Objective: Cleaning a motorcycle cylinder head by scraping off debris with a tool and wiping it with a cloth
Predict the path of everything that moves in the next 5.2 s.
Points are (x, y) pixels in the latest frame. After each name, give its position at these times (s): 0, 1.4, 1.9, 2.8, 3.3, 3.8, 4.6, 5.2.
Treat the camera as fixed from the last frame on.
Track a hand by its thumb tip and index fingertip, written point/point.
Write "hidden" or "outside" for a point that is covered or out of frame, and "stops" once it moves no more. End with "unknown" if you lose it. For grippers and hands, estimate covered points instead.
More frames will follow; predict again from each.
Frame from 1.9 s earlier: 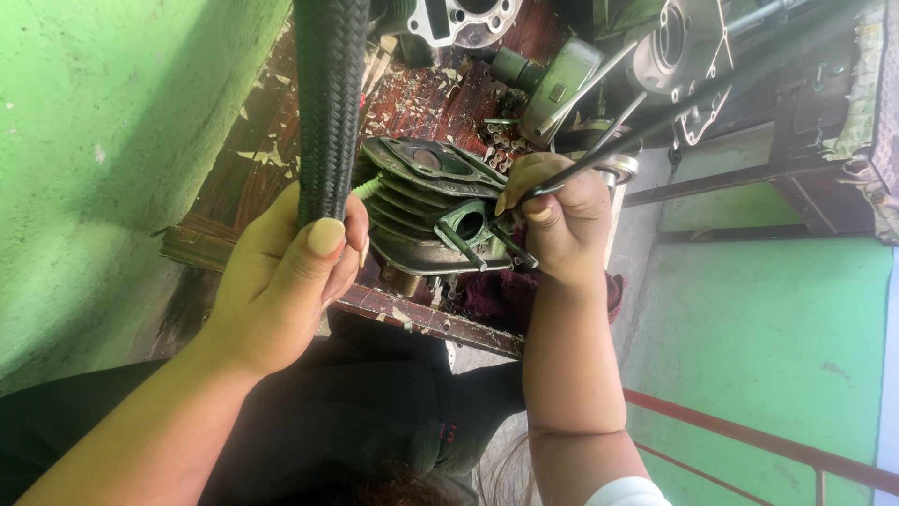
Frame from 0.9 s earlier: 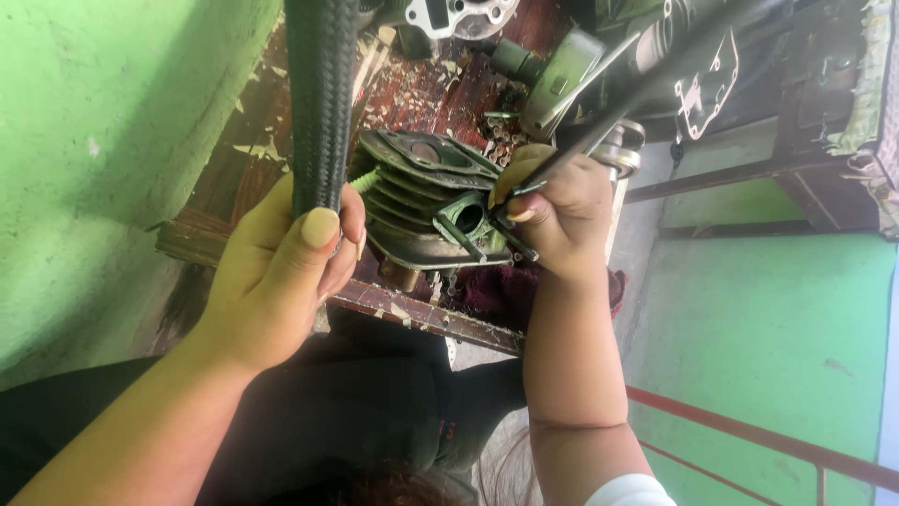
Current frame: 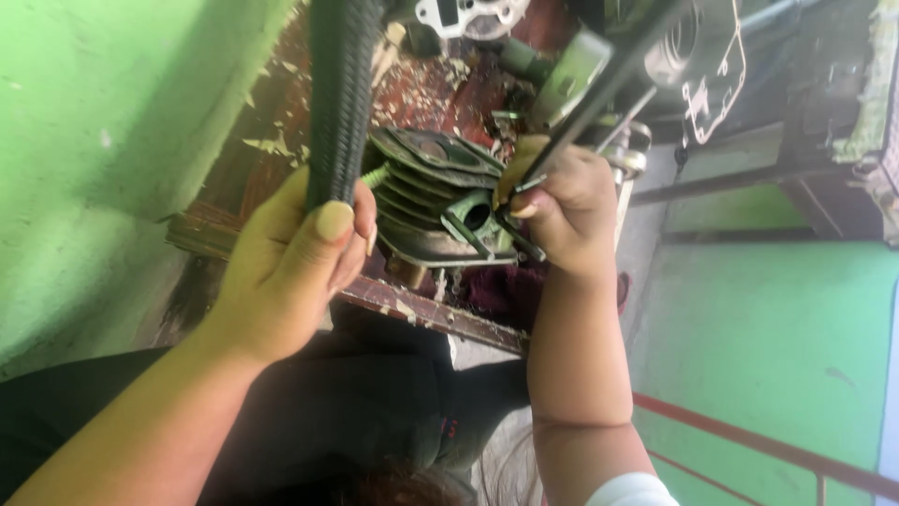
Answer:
thin black curved scraping tool: (597, 91) (650, 104) (693, 158) (640, 170) (659, 177) (644, 185) (713, 189) (554, 230)
black braided hose: (341, 98) (345, 100) (354, 108) (341, 117) (335, 116) (323, 120) (267, 27) outside
left hand: (340, 218)/(366, 229) (340, 220)/(367, 231) (345, 221)/(364, 235) (280, 245)/(365, 212) (268, 240)/(378, 239) (327, 294)/(380, 255) (325, 242)/(380, 270) (300, 238)/(371, 270)
right hand: (515, 195)/(507, 200) (511, 188)/(494, 191) (543, 200)/(526, 191) (593, 158)/(593, 149) (591, 186)/(562, 158) (585, 184)/(573, 163) (537, 215)/(515, 199) (536, 203)/(524, 201)

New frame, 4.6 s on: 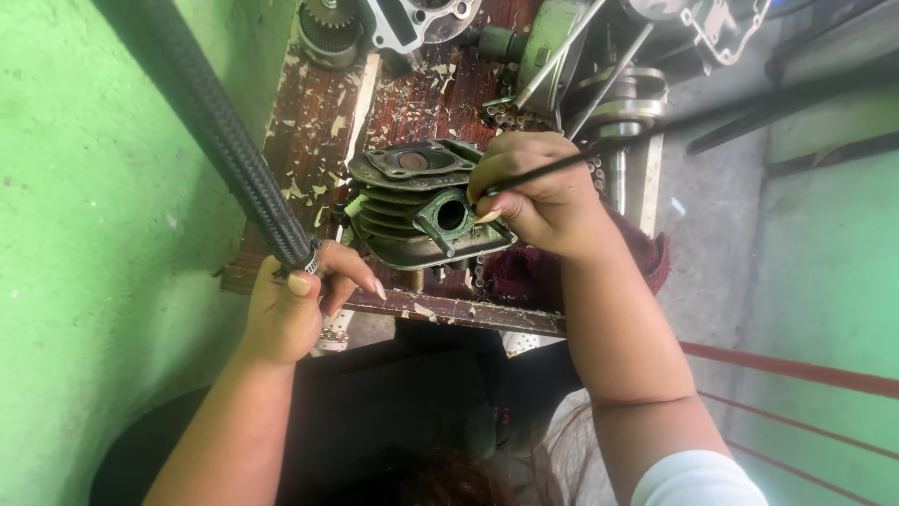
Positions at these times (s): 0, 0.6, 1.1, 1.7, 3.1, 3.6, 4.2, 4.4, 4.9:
thin black curved scraping tool: (674, 126) (513, 215) (268, 243) (408, 94) (445, 93) (651, 148) (537, 182) (532, 185) (532, 189)
black braided hose: (204, 119) (172, 97) (163, 86) (177, 103) (184, 100) (122, 49) (120, 18) (184, 105) (177, 108)
left hand: (292, 278)/(375, 287) (272, 279)/(369, 288) (266, 277)/(367, 287) (268, 280)/(363, 294) (286, 281)/(362, 289) (278, 302)/(356, 301) (258, 289)/(358, 305) (295, 285)/(360, 315) (294, 294)/(363, 313)
right hand: (481, 207)/(468, 194) (481, 195)/(476, 194) (475, 231)/(477, 212) (480, 222)/(477, 213) (462, 210)/(482, 209) (620, 182)/(614, 183) (555, 276)/(561, 277) stops

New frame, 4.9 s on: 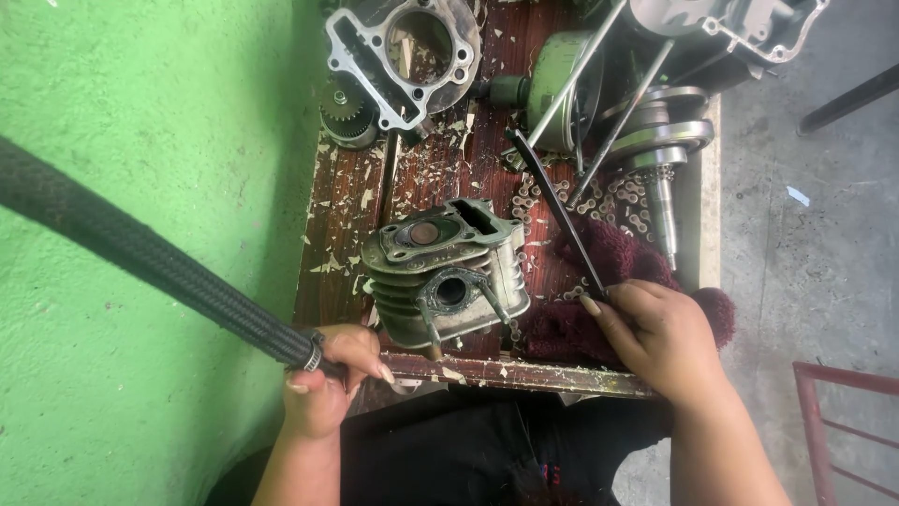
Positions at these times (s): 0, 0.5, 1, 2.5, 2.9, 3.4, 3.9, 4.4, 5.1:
thin black curved scraping tool: (558, 214) (548, 227) (516, 230) (519, 181) (516, 178) (524, 205) (531, 231) (544, 243) (542, 237)
black braided hose: (148, 257) (230, 203) (49, 346) hidden (119, 224) stops
left hand: (294, 382)/(381, 379) (307, 340)/(370, 365) (266, 409)/(360, 379) outside outside (256, 496)/(285, 447) (138, 364)/(174, 244) outside/(152, 446) outside
right hand: (592, 308)/(608, 309) (580, 313)/(592, 306) (561, 346)/(572, 331) (536, 278)/(547, 273) (561, 313)/(570, 302) (598, 332)/(611, 338) (596, 341)/(603, 328) (591, 321)/(610, 313) (769, 438)/(777, 430)

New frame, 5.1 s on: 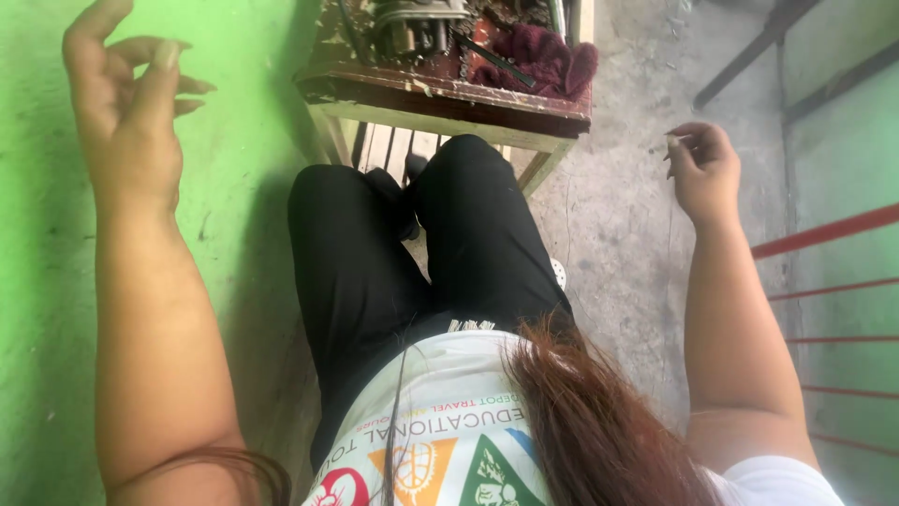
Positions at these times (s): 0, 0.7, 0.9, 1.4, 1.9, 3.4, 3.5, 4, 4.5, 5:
maroon cloth: (541, 63) (541, 63) (541, 63) (546, 20) outside outside outside outside outside (466, 5)
left hand: (178, 62)/(124, 7) (317, 67)/(301, 53) outside outside outside outside outside outside outside outside
right hand: (674, 144)/(677, 135) (684, 45)/(685, 42) (636, 36)/(633, 25) (600, 1)/(606, 2) outside outside outside outside outside (488, 3)/outside

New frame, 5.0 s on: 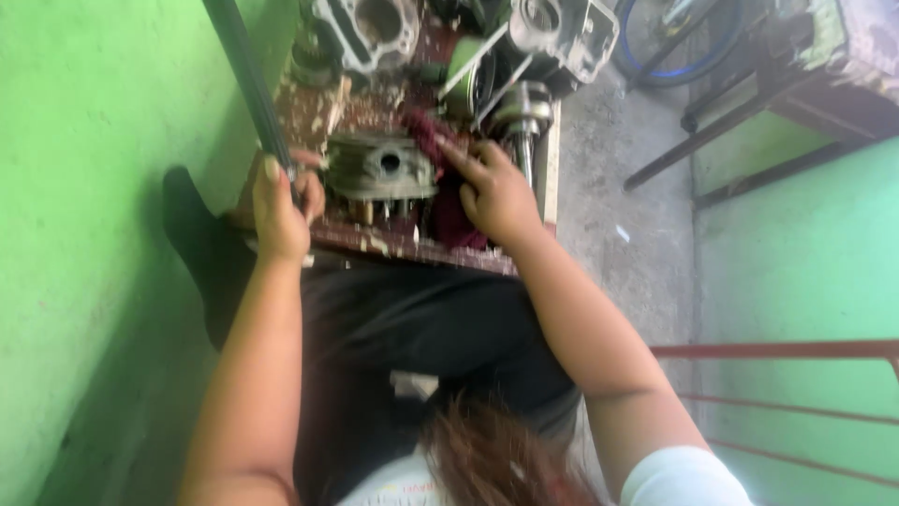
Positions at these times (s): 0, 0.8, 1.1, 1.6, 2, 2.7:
maroon cloth: (447, 190) (593, 228) (626, 269) (519, 288) (509, 296) (510, 304)
black braided hose: (244, 70) hidden hidden (286, 142) (226, 48) (217, 35)
left hand: (258, 169)/(317, 160) (285, 199)/(312, 232) (294, 188)/(321, 222) (279, 181)/(327, 157) (263, 179)/(316, 162) (264, 183)/(309, 167)
right hand: (468, 186)/(441, 147) (540, 229)/(519, 205) (573, 253)/(540, 220) (535, 271)/(540, 242) (522, 273)/(528, 256) (526, 284)/(529, 267)

